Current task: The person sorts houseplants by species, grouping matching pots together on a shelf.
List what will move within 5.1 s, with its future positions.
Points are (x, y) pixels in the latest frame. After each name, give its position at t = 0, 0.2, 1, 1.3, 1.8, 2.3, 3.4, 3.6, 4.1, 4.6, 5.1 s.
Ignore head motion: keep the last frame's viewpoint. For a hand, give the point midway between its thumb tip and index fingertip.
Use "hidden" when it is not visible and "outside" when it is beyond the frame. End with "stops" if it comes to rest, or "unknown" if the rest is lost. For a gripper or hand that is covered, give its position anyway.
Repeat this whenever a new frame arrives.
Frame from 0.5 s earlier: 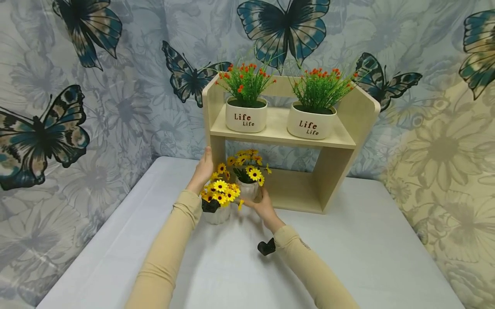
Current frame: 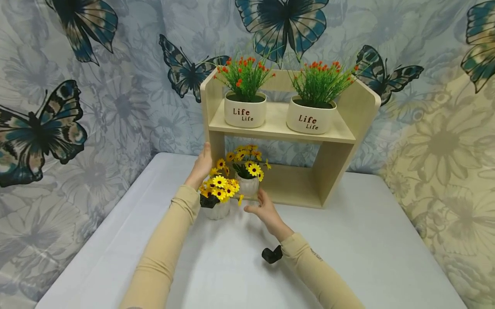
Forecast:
yellow daisies in white pot: (217, 197) (217, 197) (217, 197) (217, 197) (217, 197) (220, 196) (220, 196) (219, 196) (222, 199) (238, 203) (264, 211)
right hand: (259, 198) (254, 202) (234, 207) (230, 206) (226, 201) (223, 200) (220, 200) (220, 201) (224, 204) (240, 207) (264, 214)

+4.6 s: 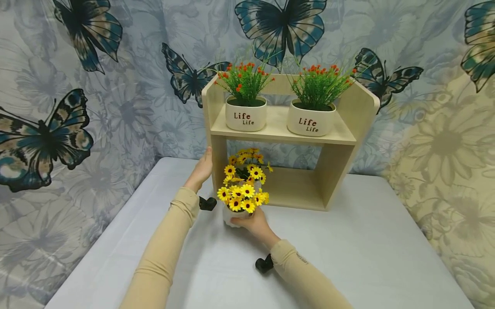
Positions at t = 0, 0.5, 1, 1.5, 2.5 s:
yellow daisies in white pot: (240, 205) (265, 213) (289, 201) (299, 188) (300, 180)
right hand: (242, 210) (266, 216) (289, 206) (303, 192) (306, 183)

